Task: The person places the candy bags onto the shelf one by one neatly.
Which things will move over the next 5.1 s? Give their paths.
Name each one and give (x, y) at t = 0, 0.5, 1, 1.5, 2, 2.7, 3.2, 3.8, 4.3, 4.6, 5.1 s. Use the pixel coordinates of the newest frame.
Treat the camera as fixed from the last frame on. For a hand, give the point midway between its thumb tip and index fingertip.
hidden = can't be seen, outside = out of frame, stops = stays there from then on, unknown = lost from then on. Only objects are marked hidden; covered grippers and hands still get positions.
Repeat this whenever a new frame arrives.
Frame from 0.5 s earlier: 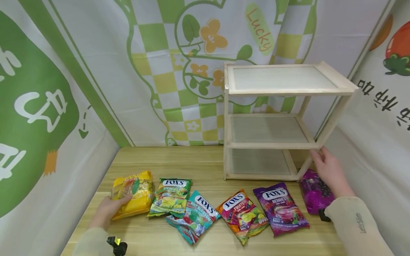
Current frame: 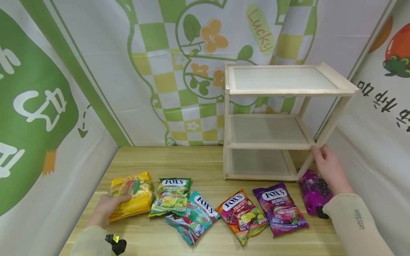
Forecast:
yellow candy bag: hidden hidden (132, 197) (133, 196) (129, 189) (131, 169) (140, 159) (151, 147) (159, 137) (166, 129) (177, 117)

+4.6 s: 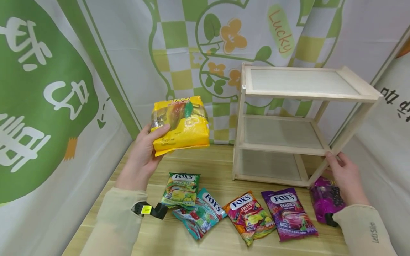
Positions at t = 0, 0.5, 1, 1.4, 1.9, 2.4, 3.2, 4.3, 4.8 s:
yellow candy bag: (181, 124) (192, 114) (203, 103) (217, 92) (229, 82) (251, 82) (265, 78) stops
left hand: (162, 122) (172, 112) (182, 101) (195, 90) (205, 80) (223, 76) (225, 74) (244, 80) (252, 90)

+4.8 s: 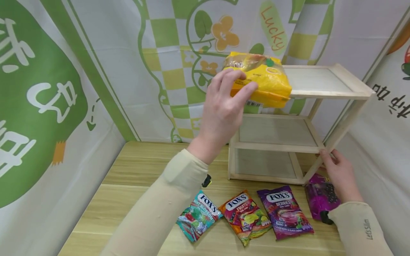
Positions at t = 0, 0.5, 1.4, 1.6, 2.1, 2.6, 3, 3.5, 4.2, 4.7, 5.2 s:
yellow candy bag: (258, 79) (258, 79) (264, 75) (264, 74) (264, 71) stops
left hand: (244, 89) (245, 91) (248, 79) (248, 78) (249, 76) (253, 76) (251, 79) (244, 83) (227, 91) (224, 106) (227, 116)

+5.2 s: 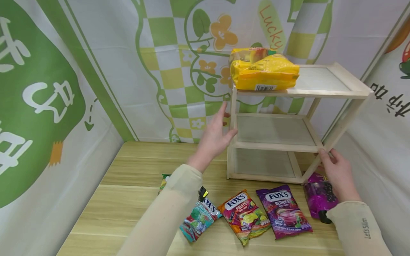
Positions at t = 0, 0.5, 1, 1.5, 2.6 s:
left hand: (226, 116) (228, 126) (228, 128) stops

